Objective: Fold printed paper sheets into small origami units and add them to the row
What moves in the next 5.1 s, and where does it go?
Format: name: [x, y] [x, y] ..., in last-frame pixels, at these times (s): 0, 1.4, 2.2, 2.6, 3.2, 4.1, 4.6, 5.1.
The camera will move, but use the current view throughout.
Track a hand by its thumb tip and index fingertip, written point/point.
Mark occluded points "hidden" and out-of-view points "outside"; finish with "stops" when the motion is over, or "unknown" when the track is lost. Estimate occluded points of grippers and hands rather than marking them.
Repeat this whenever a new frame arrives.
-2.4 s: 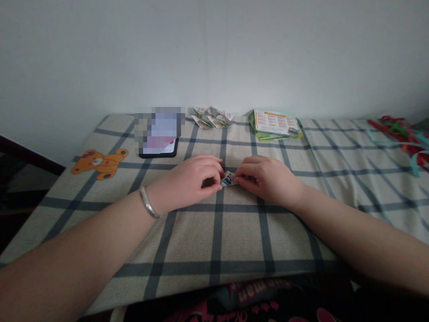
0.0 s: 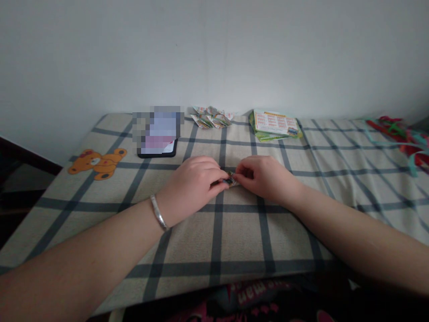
left hand: [229, 186]/[228, 181] [226, 185]/[226, 186] [223, 185]/[229, 183] [221, 189]/[229, 186] [222, 190]/[228, 188] [217, 189]/[221, 190] [215, 189]/[220, 189] [214, 189]/[221, 186]
right hand: [236, 176]/[240, 180] [242, 179]/[239, 181] [240, 184]/[237, 186] [240, 184]/[235, 187] [241, 186]/[242, 188] [252, 185]/[251, 189] [252, 185]/[250, 188] [248, 187]/[250, 188]

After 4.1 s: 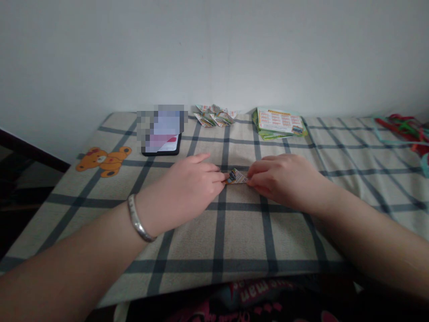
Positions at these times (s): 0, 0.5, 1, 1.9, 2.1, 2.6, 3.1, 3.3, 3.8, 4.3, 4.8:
small folded printed paper boat: [237, 176] [236, 177] [236, 177] [230, 172] [230, 170] [230, 171] [233, 176] [233, 175] [234, 175] [235, 177] [235, 180]
left hand: [220, 187]/[224, 188] [218, 187]/[223, 187] [217, 186]/[223, 184] [226, 174]/[229, 170] [227, 171]/[230, 168] [231, 171]/[227, 168] [230, 175]/[230, 170] [231, 179]/[232, 165] [231, 178]/[231, 165] [229, 177]/[236, 169] [229, 179]/[238, 173]
right hand: [256, 183]/[254, 187] [256, 183]/[253, 187] [252, 185]/[253, 186] [239, 175]/[236, 175] [239, 175]/[234, 173] [236, 178]/[235, 176] [235, 177]/[236, 176] [237, 179]/[236, 175] [235, 176]/[237, 173] [240, 176]/[241, 175] [243, 178]/[243, 177]

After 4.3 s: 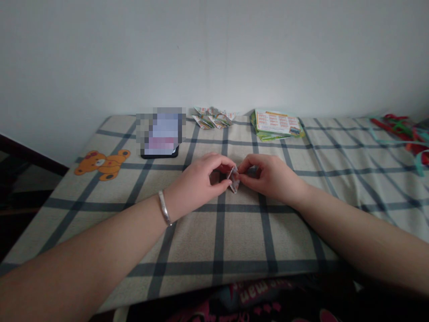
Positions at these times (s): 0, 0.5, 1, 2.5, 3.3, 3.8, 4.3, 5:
small folded printed paper boat: [234, 179] [234, 182] [234, 185] [231, 182] [233, 178] [235, 177] [231, 172] [230, 161]
left hand: [228, 180]/[235, 171] [228, 181]/[236, 176] [228, 185]/[237, 184] [225, 180]/[228, 173] [228, 179]/[227, 175] [234, 182]/[230, 180] [231, 174]/[225, 180] [224, 164]/[221, 167]
right hand: [239, 178]/[239, 177] [242, 180]/[241, 179] [243, 182]/[241, 183] [232, 190]/[234, 176] [231, 190]/[237, 182] [236, 183]/[236, 179] [236, 178]/[237, 177] [234, 166]/[236, 169]

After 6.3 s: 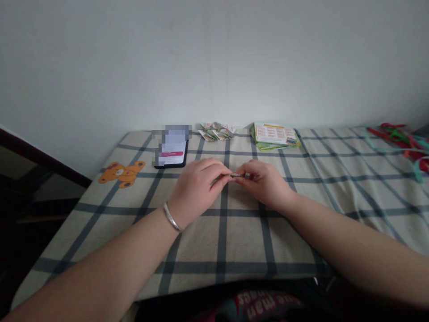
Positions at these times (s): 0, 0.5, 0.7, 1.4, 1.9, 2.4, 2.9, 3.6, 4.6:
left hand: [230, 177]/[230, 177] [229, 175]/[228, 178] [228, 177]/[225, 181] [227, 178]/[228, 181] [225, 181]/[228, 183] [219, 180]/[224, 181] [221, 174]/[227, 178] [224, 175]/[221, 168] [225, 172]/[228, 168]
right hand: [234, 179]/[236, 181] [236, 177]/[240, 180] [235, 177]/[238, 180] [233, 179]/[234, 180] [234, 182]/[233, 185] [238, 183]/[235, 182] [239, 181]/[237, 180] [237, 178]/[237, 172] [243, 175]/[233, 171]

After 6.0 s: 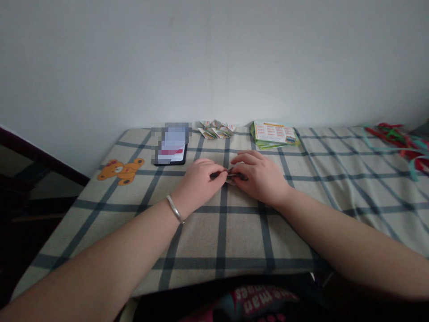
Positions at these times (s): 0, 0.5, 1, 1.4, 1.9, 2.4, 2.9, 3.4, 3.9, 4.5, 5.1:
left hand: [226, 172]/[227, 177] [225, 174]/[226, 178] [222, 174]/[229, 172] [221, 174]/[229, 176] [229, 182]/[223, 176] [231, 179]/[221, 174] [229, 175]/[225, 163] [230, 174]/[228, 165] [230, 176]/[229, 176] [229, 180]/[227, 184] [213, 172]/[224, 171]
right hand: [234, 177]/[231, 176] [235, 178]/[233, 180] [232, 188]/[236, 177] [235, 188]/[240, 178] [236, 178]/[243, 176] [236, 177]/[242, 177] [236, 173]/[241, 174] [234, 175]/[234, 175] [232, 175]/[243, 176] [233, 182]/[248, 184] [243, 170]/[248, 176]

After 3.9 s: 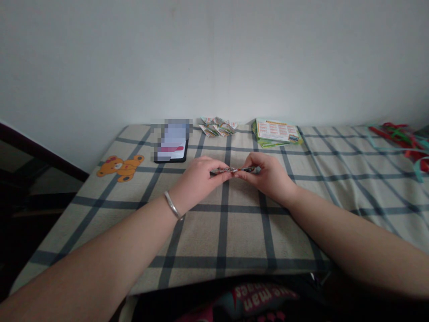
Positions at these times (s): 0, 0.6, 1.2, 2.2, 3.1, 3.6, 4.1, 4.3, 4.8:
left hand: [232, 174]/[230, 174] [230, 178]/[228, 182] [214, 169]/[226, 169] [230, 178]/[226, 180] [223, 178]/[217, 178] [221, 177]/[221, 171] [219, 176]/[218, 176] stops
right hand: [234, 173]/[245, 174] [235, 180]/[250, 183] [245, 168]/[251, 174] [237, 178]/[238, 178] [240, 175]/[240, 171] [238, 179]/[237, 175] [239, 179]/[237, 179] stops

